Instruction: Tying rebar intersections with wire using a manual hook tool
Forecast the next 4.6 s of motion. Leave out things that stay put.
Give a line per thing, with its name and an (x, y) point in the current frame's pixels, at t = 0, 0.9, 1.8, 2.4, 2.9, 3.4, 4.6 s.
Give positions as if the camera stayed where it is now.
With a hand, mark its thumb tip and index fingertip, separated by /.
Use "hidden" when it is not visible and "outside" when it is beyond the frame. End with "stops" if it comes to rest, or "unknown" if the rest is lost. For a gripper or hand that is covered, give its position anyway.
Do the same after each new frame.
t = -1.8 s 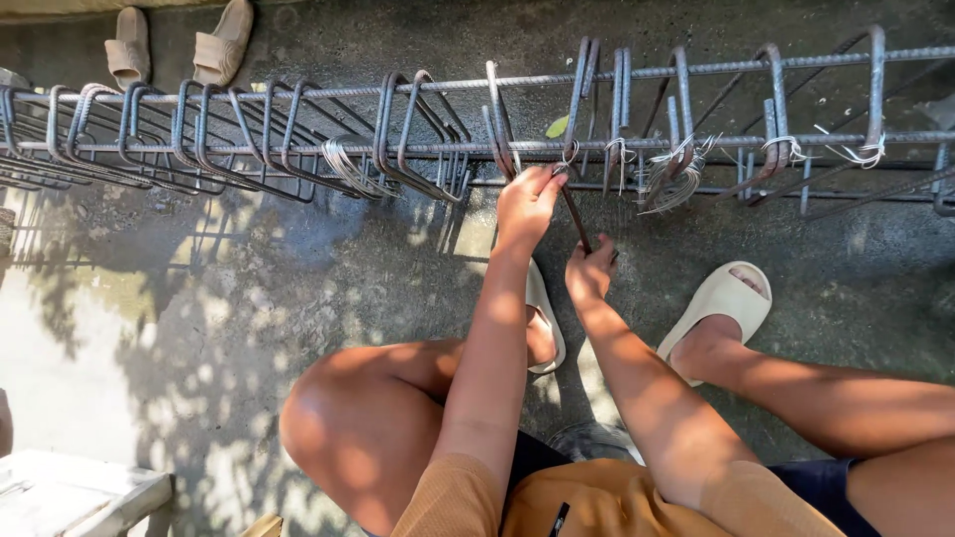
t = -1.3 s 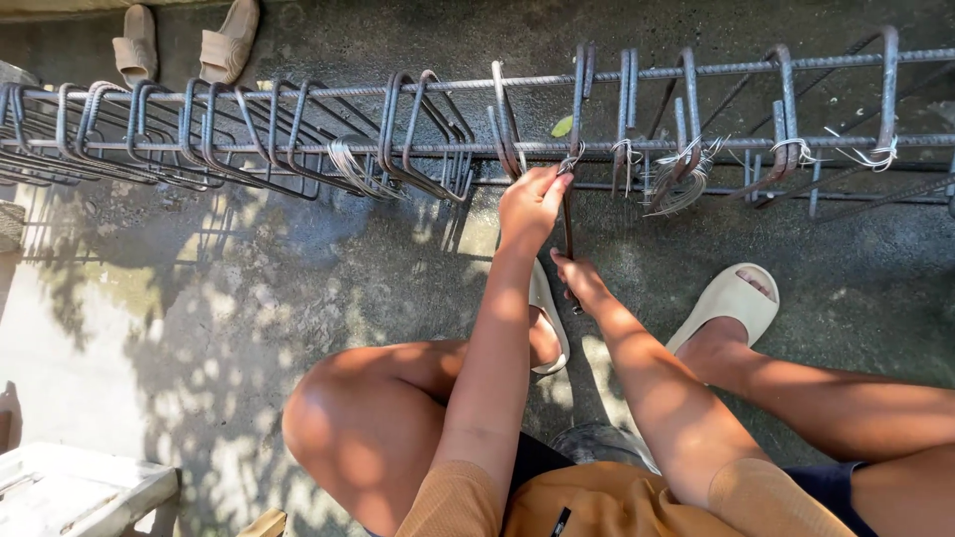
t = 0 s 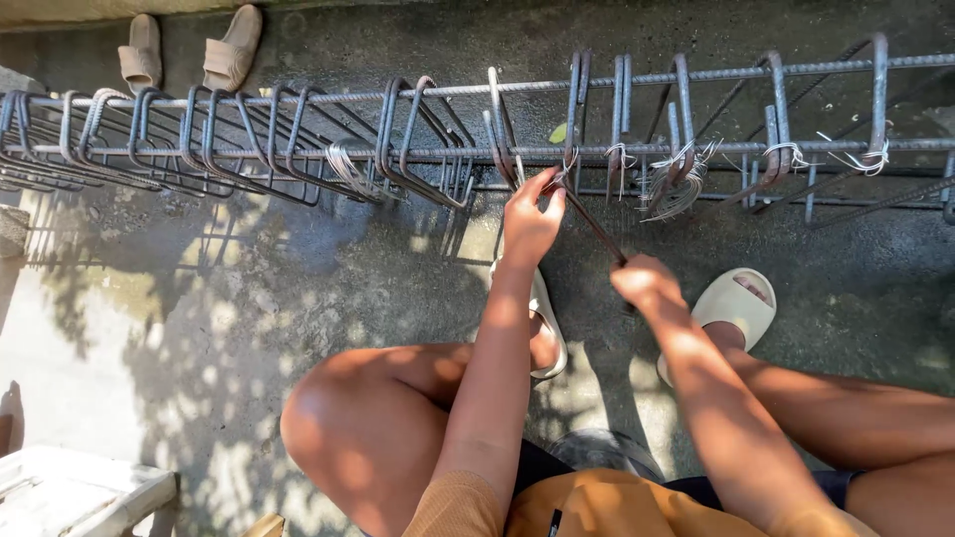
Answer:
T-handled metal hook tool: (600, 233) (706, 273) (772, 315) (780, 317) (755, 311) (757, 319) (730, 312)
thin silver tie wire: (564, 173) (573, 163) (573, 154) (567, 163) (560, 172) stops
left hand: (564, 192)/(556, 167) (566, 181)/(563, 180) (596, 169)/(581, 175) (574, 164)/(570, 168) (578, 202)/(550, 165) (620, 179)/(612, 168) (700, 290)/(699, 283)
right hand: (610, 271)/(625, 289) (811, 282)/(825, 291) (896, 320)/(915, 343) (886, 330)/(916, 354) (853, 323)/(885, 335) (859, 329)/(890, 349) (822, 320)/(843, 335)

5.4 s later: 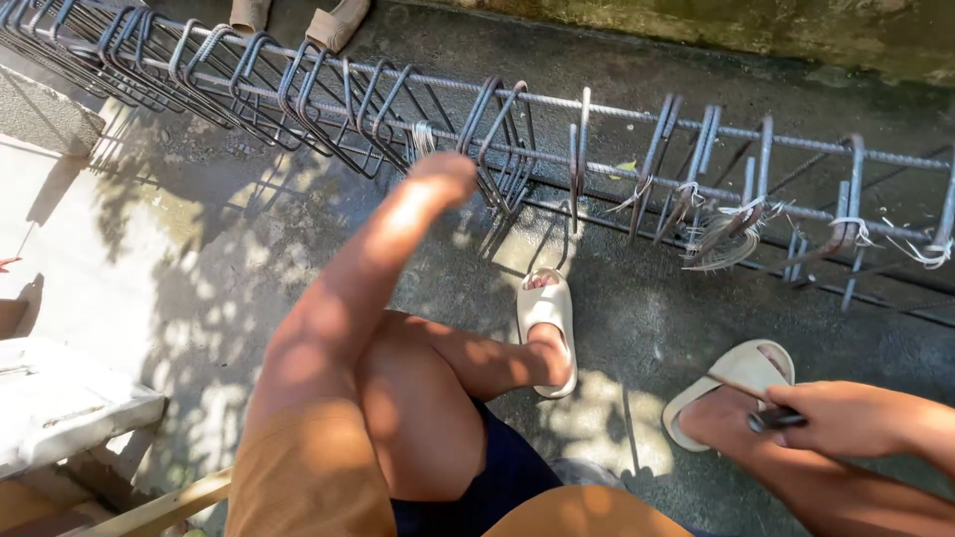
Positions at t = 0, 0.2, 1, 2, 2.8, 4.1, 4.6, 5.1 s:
T-handled metal hook tool: (751, 395) (757, 409) (759, 376) (754, 371) (705, 355) (598, 266) (596, 267) (611, 237)
thin silver tie wire: hidden hidden (396, 83) (441, 192) (552, 160) (615, 186) (569, 165) (610, 156)
left hand: (461, 189)/(455, 192) (429, 144)/(417, 150) (400, 90)/(397, 91) (445, 68)/(459, 112) (576, 100)/(581, 119) (617, 215)/(627, 200) (551, 185)/(548, 192) (576, 178)/(582, 185)
right hand: (786, 439)/(785, 428) (819, 448)/(824, 439) (785, 422)/(811, 414) (781, 415)/(802, 404) (751, 388)/(739, 358) (595, 235)/(596, 245) (596, 235)/(603, 219) (609, 192)/(626, 162)

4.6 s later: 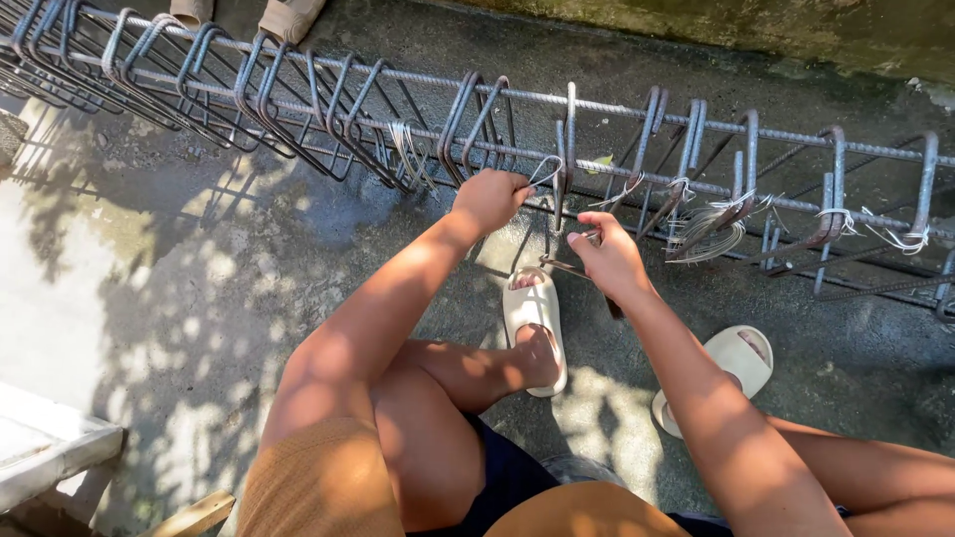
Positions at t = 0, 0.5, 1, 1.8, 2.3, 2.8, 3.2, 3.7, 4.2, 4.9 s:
T-handled metal hook tool: (576, 272) (592, 242) (590, 217) (590, 211) (595, 218) (551, 237) (531, 200) hidden hidden (564, 204)
thin silver tie wire: (546, 169) (587, 159) (584, 148) (591, 146) (591, 149) (564, 166) (564, 165) hidden hidden hidden
left hand: (528, 189)/(525, 197) (552, 182)/(558, 189) (562, 176)/(553, 188) (552, 176)/(541, 192) (548, 186)/(530, 205) (540, 174)/(530, 196) (549, 149)/(538, 171) (577, 168)/(580, 152) (579, 145)/(570, 155) (562, 145)/(560, 140)
right hand: (575, 240)/(581, 223) (590, 197)/(604, 166) (581, 156)/(585, 156) (606, 144)/(614, 150) (597, 174)/(590, 157) (557, 208)/(564, 166) (535, 221)/(564, 172) (528, 221)/(560, 191) (530, 227)/(567, 187) (572, 177)/(579, 170)

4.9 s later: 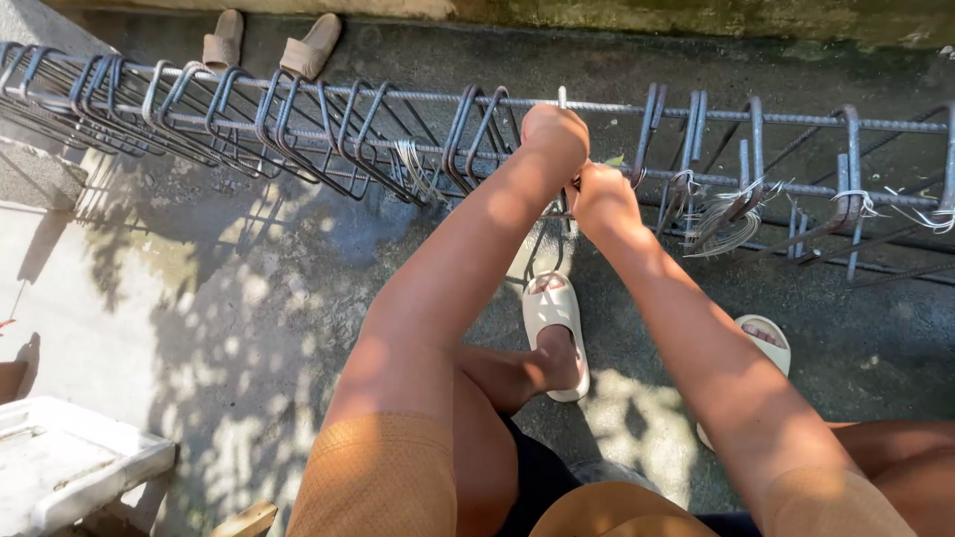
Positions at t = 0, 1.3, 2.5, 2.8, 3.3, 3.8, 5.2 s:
T-handled metal hook tool: (564, 215) (553, 203) (596, 226) (650, 245) (675, 209) (676, 210) (627, 246)
left hand: (561, 154)/(559, 148) (552, 156)/(534, 170) (540, 172)/(540, 171) (543, 175)/(535, 175) (541, 175)/(541, 175) (537, 170)/(541, 169) (558, 175)/(561, 201)
right hand: (570, 187)/(578, 179) (548, 191)/(566, 169) (632, 207)/(615, 213) (755, 224)/(758, 209) (801, 213)/(820, 201) (810, 186)/(810, 178) (680, 309)/(658, 303)

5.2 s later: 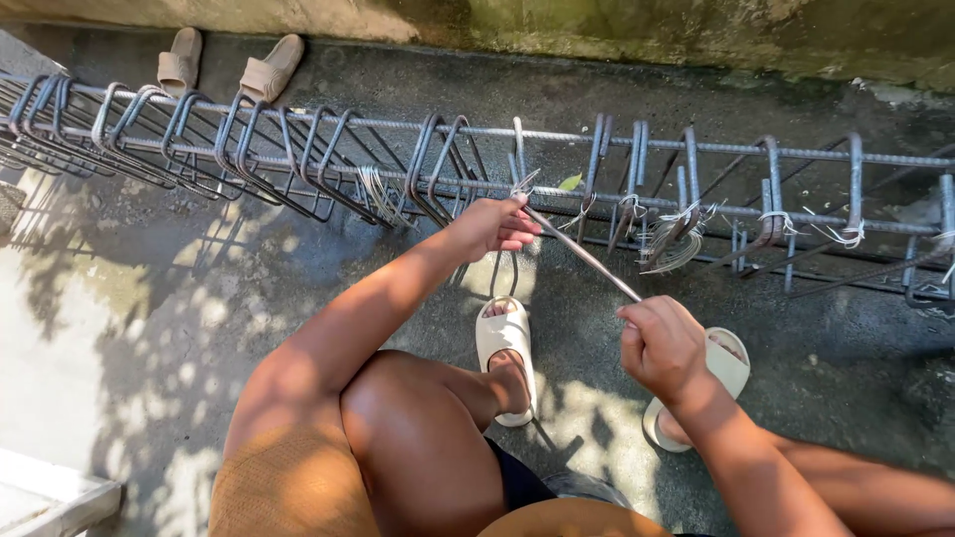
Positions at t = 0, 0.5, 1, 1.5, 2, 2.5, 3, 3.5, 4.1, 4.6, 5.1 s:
T-handled metal hook tool: (588, 258) (585, 283) (574, 283) (535, 302) (502, 254) (526, 201) (555, 139) (590, 146) (631, 159) (633, 196) (624, 170)
thin silver tie wire: (524, 186) (528, 186) (527, 190) (533, 193) (527, 181) (534, 177) (541, 174) (541, 167) (532, 181) (537, 190) (540, 188)
left hand: (523, 195)/(527, 220) (536, 197)/(542, 216) (538, 200)/(541, 219) (540, 215)/(536, 228) (518, 184)/(524, 207) (525, 197)/(533, 215) (543, 193)/(547, 196) (540, 173)/(517, 197) (518, 180)/(524, 178) (510, 190)/(524, 191) (519, 193)/(530, 194)
right hand: (637, 314)/(617, 309) (595, 400)/(584, 358) (605, 352)/(612, 351) (523, 372)/(527, 380) (467, 332)/(476, 328) (412, 236)/(473, 227) (506, 50)/(544, 110) (587, 67)/(614, 113) (666, 116)/(678, 164) (695, 146)/(683, 181) (666, 123)/(678, 162)

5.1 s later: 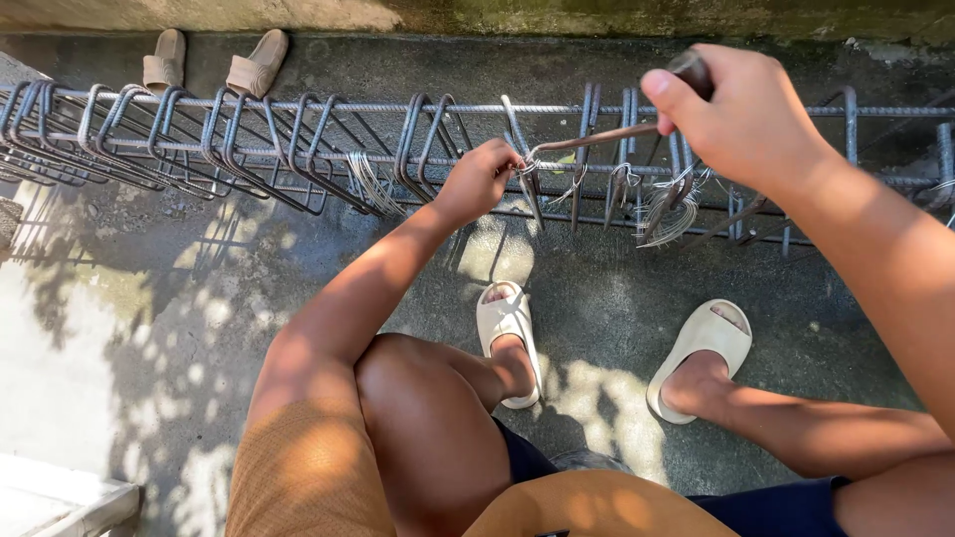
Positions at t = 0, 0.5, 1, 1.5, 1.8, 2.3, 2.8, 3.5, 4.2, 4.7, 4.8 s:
T-handled metal hook tool: (615, 134) (582, 101) (664, 171) (611, 235) (604, 240) (599, 238) (594, 239) (582, 283) (518, 283) (536, 289) (542, 290)
thin silver tie wire: (531, 164) (530, 168) (535, 166) (531, 171) (529, 171) (530, 172) (535, 165) (529, 164) (544, 163) stops
left hand: (510, 170)/(521, 170) (508, 173)/(524, 173) (513, 171)/(527, 166) (515, 172)/(522, 169) (516, 172)/(524, 169) (516, 177)/(524, 173) (521, 174)/(540, 158) (519, 180)/(539, 188) (525, 172)/(543, 191) (535, 172)/(554, 185) (538, 178)/(552, 189)
right hand: (656, 83)/(669, 123) outside/(612, 34) (799, 130)/(796, 140) (712, 249)/(702, 263) (703, 257)/(691, 268) (699, 266)/(682, 272) (686, 285)/(671, 288) (638, 316)/(670, 281) (494, 366)/(495, 342) (547, 341)/(536, 341) (561, 340)/(550, 341)

